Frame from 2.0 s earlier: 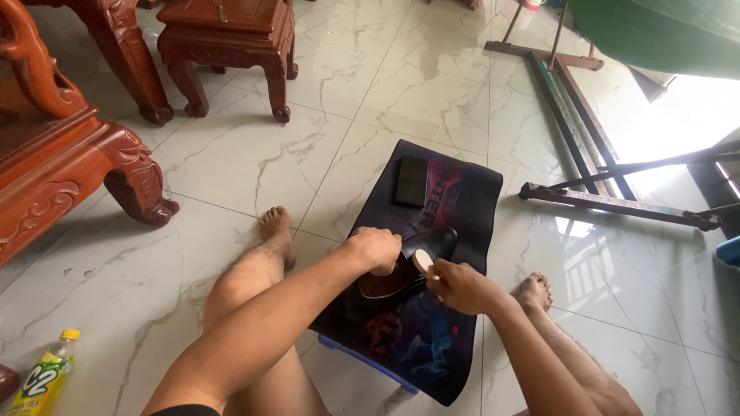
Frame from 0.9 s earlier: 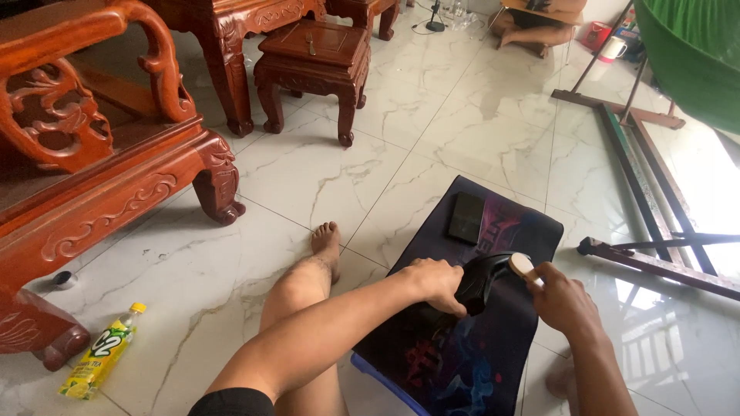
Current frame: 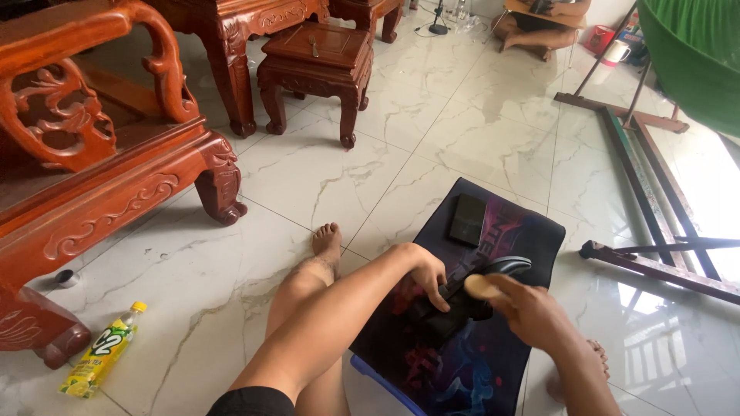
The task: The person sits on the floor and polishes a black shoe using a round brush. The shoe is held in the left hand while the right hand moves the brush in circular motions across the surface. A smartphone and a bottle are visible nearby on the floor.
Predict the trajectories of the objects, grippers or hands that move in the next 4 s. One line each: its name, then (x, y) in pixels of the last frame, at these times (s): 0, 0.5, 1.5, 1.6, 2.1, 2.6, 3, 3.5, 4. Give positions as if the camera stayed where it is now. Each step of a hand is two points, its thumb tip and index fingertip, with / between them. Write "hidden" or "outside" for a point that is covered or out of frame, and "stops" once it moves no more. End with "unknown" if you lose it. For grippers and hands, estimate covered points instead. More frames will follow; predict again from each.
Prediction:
black leather shoe: (468, 297) (468, 290) (468, 288) stops
round wooden shoe brush: (481, 288) (453, 309) (448, 325) (432, 341) (454, 304) (456, 304) (464, 293) (468, 295) (463, 300)
left hand: (443, 313)/(420, 296) (431, 302)/(426, 294) (437, 312)/(435, 289) (438, 310)/(435, 288) (435, 311)/(436, 288) (433, 308)/(430, 298) (436, 308)/(422, 299) (436, 309)/(434, 287) (434, 312)/(428, 299)
right hand: (501, 306)/(490, 279) (468, 322)/(458, 306) (470, 335)/(454, 314) (454, 344)/(437, 330) (475, 316)/(467, 296) (481, 319)/(468, 298) (488, 308)/(477, 291) (488, 310)/(479, 291) (475, 312)/(474, 307)

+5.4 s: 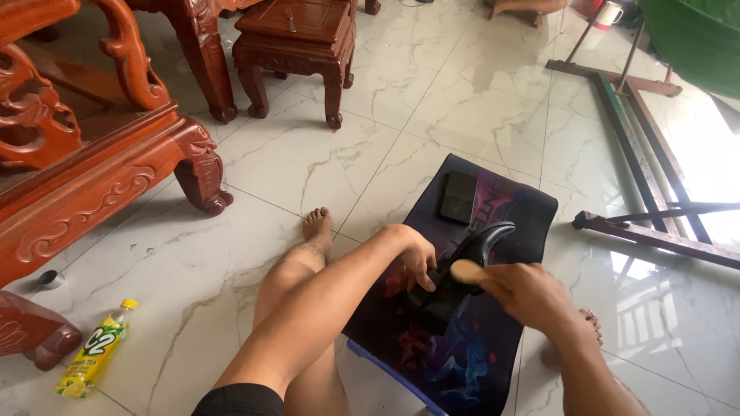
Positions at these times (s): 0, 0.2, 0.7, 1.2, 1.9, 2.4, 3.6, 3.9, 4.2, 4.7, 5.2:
round wooden shoe brush: (468, 272) (442, 297) (474, 265) (464, 281) (482, 256) (479, 251) (491, 239) (494, 240) (518, 244) (510, 232) (517, 235)
left hand: (429, 292)/(429, 268) (428, 290)/(428, 268) (432, 295)/(432, 271) (431, 295)/(433, 273) (429, 287)/(422, 276) (430, 296)/(424, 275) (434, 297)/(453, 250) (431, 296)/(450, 249) (429, 300)/(448, 253) (428, 299)/(448, 252) (427, 299)/(443, 256)
right hand: (489, 286)/(486, 277) (466, 311)/(456, 299) (494, 281)/(494, 275) (482, 298)/(481, 292) (496, 274)/(505, 272) (489, 267)/(500, 264) (497, 262)/(504, 261) (501, 260)/(503, 250) (516, 240)/(532, 228) (500, 239)/(506, 235) (505, 234)/(516, 244)

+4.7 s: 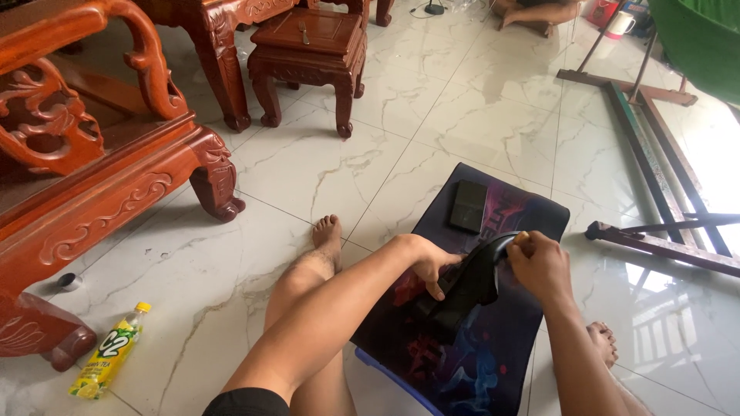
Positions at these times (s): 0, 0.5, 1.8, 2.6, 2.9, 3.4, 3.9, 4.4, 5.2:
round wooden shoe brush: (521, 242) (528, 244) (508, 261) (504, 263) (503, 266) (506, 266) (497, 270) (515, 239) (520, 243)
left hand: (438, 308)/(458, 261) (437, 308)/(453, 264) (440, 310)/(456, 264) (438, 306)/(443, 271) (441, 300)/(435, 279) (438, 298)/(430, 283) (446, 318)/(450, 261) (444, 319)/(449, 256) (448, 322)/(455, 264)
right hand: (511, 249)/(517, 244) (516, 244)/(527, 254) (507, 272)/(509, 263) (499, 266)/(499, 270) (504, 273)/(504, 275) (510, 262)/(508, 257) (494, 264)/(494, 270) (518, 237)/(514, 239) (517, 246)/(522, 240)

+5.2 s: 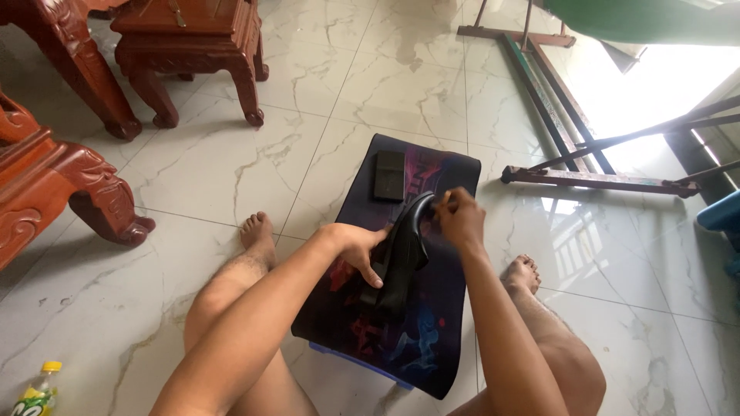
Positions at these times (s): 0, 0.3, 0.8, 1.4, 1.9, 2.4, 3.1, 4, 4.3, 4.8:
round wooden shoe brush: (442, 203) (439, 208) (437, 196) (417, 218) (420, 237) (428, 221) (434, 219) (426, 208) (436, 201) (423, 214)
left hand: (382, 295)/(384, 237) (379, 290)/(386, 235) (386, 290)/(389, 233) (377, 292)/(384, 253) (374, 276)/(366, 269) (373, 277)/(363, 271) (372, 277)/(366, 267) (372, 276)/(373, 259) (378, 272)/(372, 254) (427, 269)/(399, 211)
right hand: (439, 206)/(443, 200) (441, 207)/(442, 207) (439, 185)/(440, 187) (435, 231)/(437, 227) (437, 246)/(440, 236) (437, 238)/(446, 228) (446, 235)/(454, 229) (435, 228)/(441, 220) (445, 221)/(450, 213) (432, 233)/(444, 224)

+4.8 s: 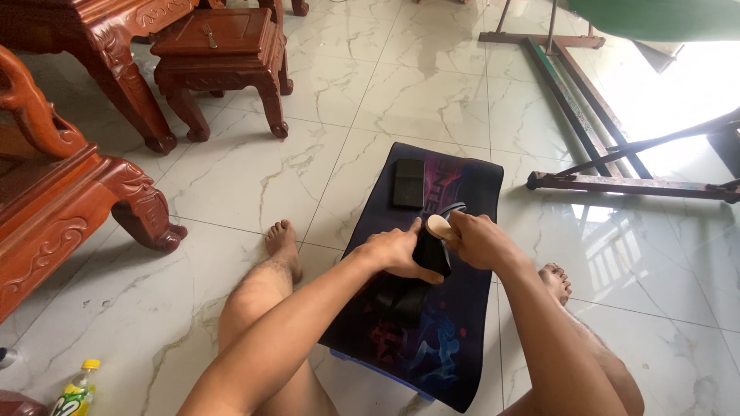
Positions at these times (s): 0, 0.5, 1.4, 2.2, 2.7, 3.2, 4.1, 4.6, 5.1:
round wooden shoe brush: (439, 226) (446, 231) (443, 228) (426, 230) (454, 227) (439, 246) (433, 255) (396, 279) (382, 307)
left hand: (443, 282)/(415, 223) (438, 279)/(406, 231) (398, 241)/(399, 237) (398, 234)/(402, 238) (405, 225)/(406, 235) (404, 239)/(404, 238) (392, 250)/(389, 254) (386, 251)/(386, 252) (392, 253)/(389, 254)
right hand: (448, 245)/(460, 236) (461, 248)/(467, 240) (450, 237)/(458, 237) (429, 236)/(438, 235) (456, 236)/(465, 232) (441, 259)/(456, 271) (449, 272)/(450, 268) (412, 298)/(418, 286) (402, 326)/(400, 304)

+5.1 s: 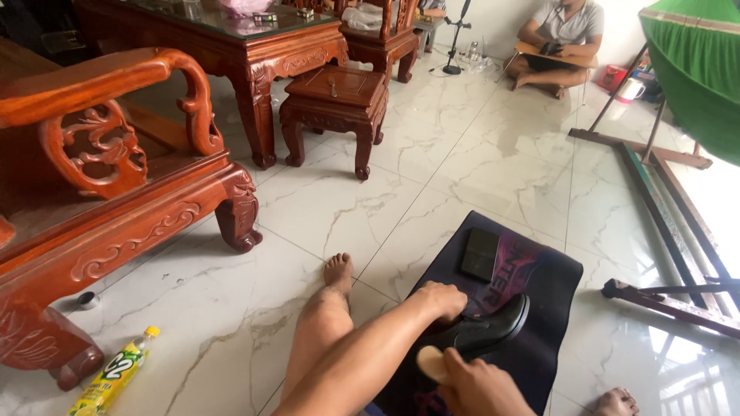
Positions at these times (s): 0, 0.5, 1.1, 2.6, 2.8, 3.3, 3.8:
round wooden shoe brush: (432, 363) (427, 368) (457, 345) (467, 334) (441, 350) (482, 327) (477, 331)
right hand: (449, 389)/(451, 365) (444, 389)/(449, 369) (474, 372)/(481, 352) (481, 365)/(488, 348) (462, 379)/(462, 363) (498, 354)/(506, 339) (492, 357)/(501, 346)

